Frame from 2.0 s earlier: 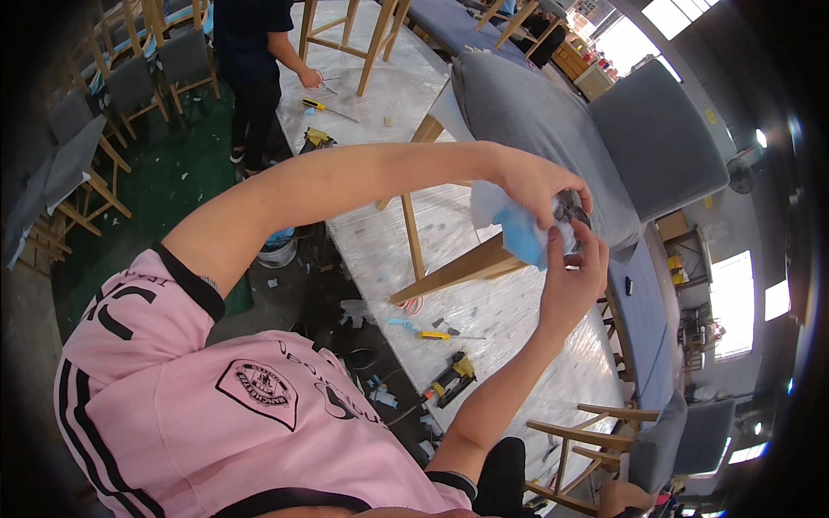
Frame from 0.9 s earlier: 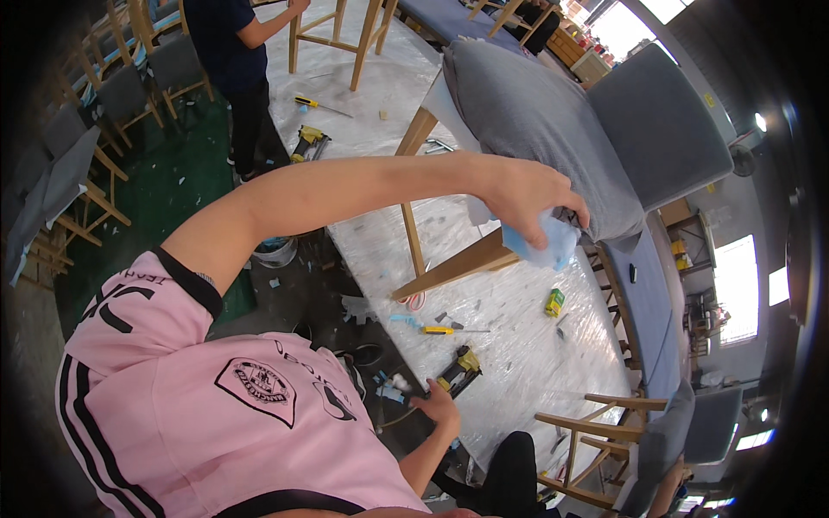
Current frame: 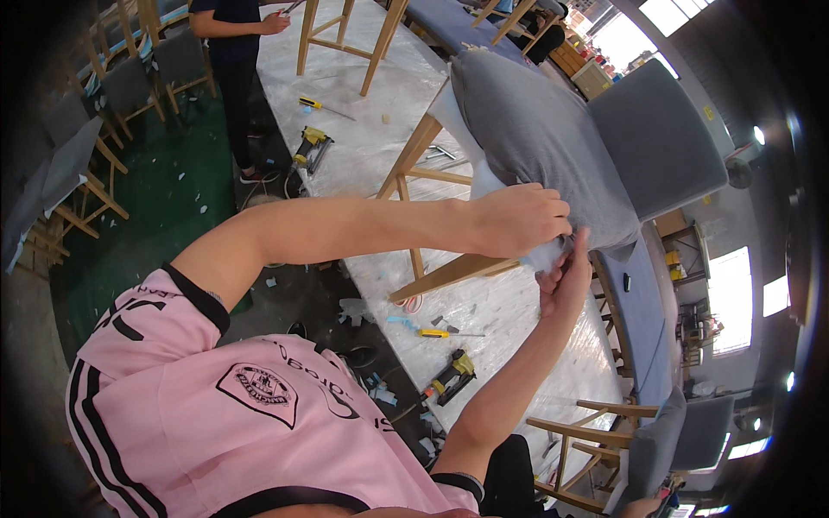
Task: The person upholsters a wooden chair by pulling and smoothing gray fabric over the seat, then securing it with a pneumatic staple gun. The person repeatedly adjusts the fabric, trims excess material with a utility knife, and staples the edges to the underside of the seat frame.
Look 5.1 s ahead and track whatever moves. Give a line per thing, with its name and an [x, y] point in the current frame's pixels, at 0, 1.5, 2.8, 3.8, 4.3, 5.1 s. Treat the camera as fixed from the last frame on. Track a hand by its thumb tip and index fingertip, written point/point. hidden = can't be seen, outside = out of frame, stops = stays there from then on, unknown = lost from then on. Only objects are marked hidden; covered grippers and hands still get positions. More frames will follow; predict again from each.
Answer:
wooden chair with gray fabric seat: [541, 155] [547, 165] [536, 172] [532, 151] [524, 158] [554, 163]
left hand: [544, 244]/[561, 232] [523, 258]/[541, 247] [514, 235]/[498, 255] [540, 245]/[558, 197] [542, 255]/[580, 227] [531, 257]/[564, 220]
right hand: [589, 230]/[566, 261] [568, 246]/[544, 268] [543, 270]/[512, 286] [536, 269]/[500, 287] [530, 272]/[496, 273] [491, 277]/[468, 278]

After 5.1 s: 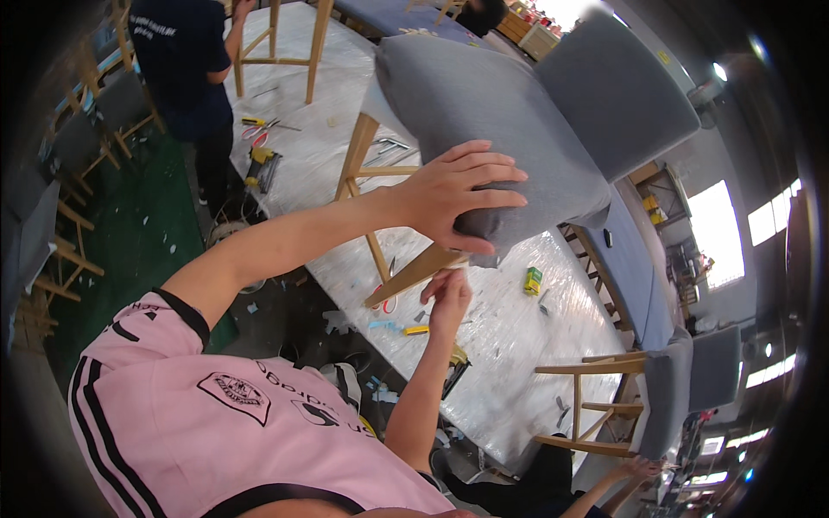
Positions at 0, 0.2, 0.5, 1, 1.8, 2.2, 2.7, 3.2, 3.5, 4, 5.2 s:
wooden chair with gray fabric seat: [499, 142] [530, 153] [562, 124] [583, 132] [589, 133] [589, 141] [590, 139] [589, 139] [588, 137] [590, 142] [549, 125]
long yellow-handled screwdriver: [420, 329] [433, 332] [426, 331] [510, 337] [588, 220] [593, 222] [590, 212] [638, 195] [626, 200] [606, 204] [604, 296]
left hand: [491, 250]/[520, 204] [516, 249]/[544, 204] [604, 214]/[623, 183] [604, 133]/[620, 113] [620, 109]/[603, 104] [625, 111]/[608, 110] [625, 109]/[612, 109] [624, 109]/[606, 107] [622, 106]/[602, 105] [625, 110]/[606, 107] [571, 100]/[564, 91]
right hand: [458, 271]/[435, 275] [415, 319]/[418, 318] [399, 332]/[411, 327] [482, 342]/[500, 341] [573, 221]/[585, 226] [578, 215]/[593, 221] [568, 205]/[588, 210] [629, 191]/[641, 171] [617, 192]/[629, 178] [591, 194]/[610, 186] [627, 280]/[629, 253]

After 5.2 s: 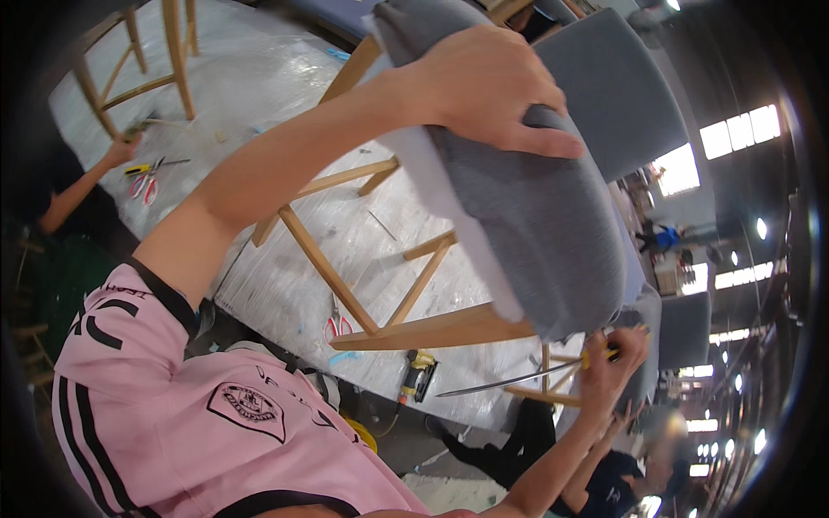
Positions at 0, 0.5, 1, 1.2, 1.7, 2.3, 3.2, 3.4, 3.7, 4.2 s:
wooden chair with gray fabric seat: [518, 188] [421, 222] [454, 250] [443, 248] [452, 272] [467, 309] [496, 354] [502, 353] [480, 364] [408, 264]
long yellow-handled screwdriver: [570, 364] [473, 346] [472, 351] [477, 350] [491, 355] [512, 364] [509, 315] [453, 340] [435, 359] [435, 359]
left hand: [563, 150]/[545, 112] [231, 141]/[261, 109] [495, 237]/[480, 144] [490, 233]/[473, 135] [510, 264]/[491, 160] [546, 295]/[528, 185] [448, 417]/[434, 351] [433, 420]/[440, 357] [413, 419]/[423, 372] [378, 398]/[336, 346]
right hand: [597, 343]/[604, 327] [462, 365]/[463, 345] [470, 370]/[467, 347] [476, 367]/[473, 343] [498, 372]/[483, 345] [513, 381]/[514, 355] [519, 303]/[518, 293] [447, 350]/[450, 340] [469, 312]/[466, 303] [501, 286]/[491, 274]

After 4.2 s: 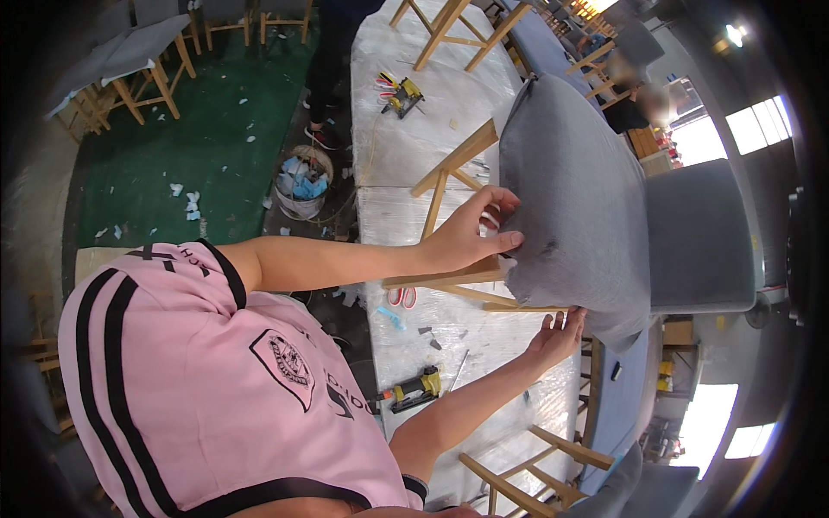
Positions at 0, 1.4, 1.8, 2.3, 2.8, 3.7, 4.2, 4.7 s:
wooden chair with gray fabric seat: [573, 214] [581, 211] [578, 206] [575, 225] [579, 225] [568, 198] [572, 193] [571, 190]
left hand: [521, 241]/[515, 205] [512, 259]/[491, 269] [515, 261]/[491, 269] [507, 259]/[488, 266] [508, 253]/[491, 256] [535, 265]/[569, 237] [602, 230]/[598, 227] [614, 206]/[605, 208]
right hand: [586, 309]/[580, 305] [582, 321]/[576, 315] [596, 347]/[589, 347] [605, 352]/[601, 355] [603, 381]/[590, 390] [597, 299]/[580, 275] [556, 279]/[579, 279] [542, 269]/[565, 246]

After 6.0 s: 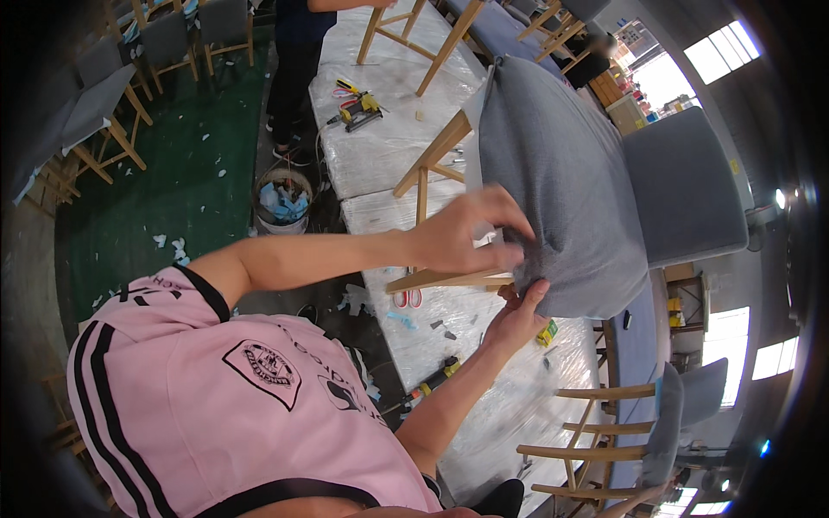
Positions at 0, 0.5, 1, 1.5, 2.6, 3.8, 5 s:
wooden chair with gray fabric seat: [567, 194] [556, 197] [556, 191] [554, 195] [553, 178] [600, 262] [600, 267]
left hand: [523, 266]/[520, 236] [495, 259]/[480, 283] [528, 230]/[511, 250] [502, 248]/[498, 254] [550, 271]/[583, 259] [602, 395]/[636, 390] [592, 374]/[594, 367]
right hand: [545, 282]/[544, 270] [529, 280]/[520, 287] [548, 273]/[525, 286] [521, 281]/[502, 293] [584, 281]/[583, 280] [551, 379]/[562, 387] [550, 363]/[524, 358]

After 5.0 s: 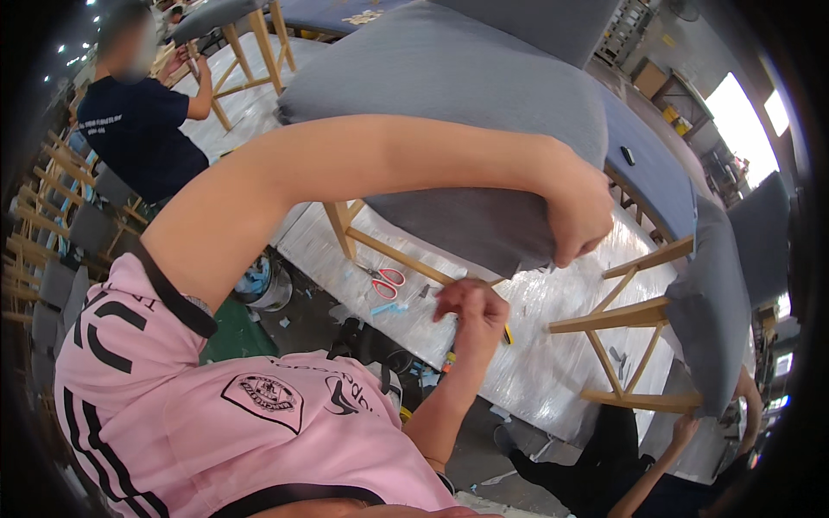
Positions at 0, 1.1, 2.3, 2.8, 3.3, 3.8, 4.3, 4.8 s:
wooden chair with gray fabric seat: [466, 129] [451, 123] [491, 60] [501, 63] [497, 56] [465, 62] [363, 87] [337, 122]
yellow and black pneumatic staple gun: hidden hidden [496, 335] [490, 146] [477, 108] [487, 331] [450, 339] [438, 323]
left hand: [558, 258]/[561, 244] [436, 188]/[493, 140] [484, 66]/[522, 16] [507, 68]/[547, 22] [501, 67]/[547, 21] [390, 70]/[417, 17] [272, 101]/[250, 67] [288, 169]/[291, 106]
right hand: [477, 281]/[454, 290] [457, 185]/[454, 182] [507, 340]/[499, 326] [487, 164]/[514, 143] [474, 130]/[488, 110] [479, 327]/[482, 318] [442, 328]/[428, 337] [430, 266]/[428, 267]

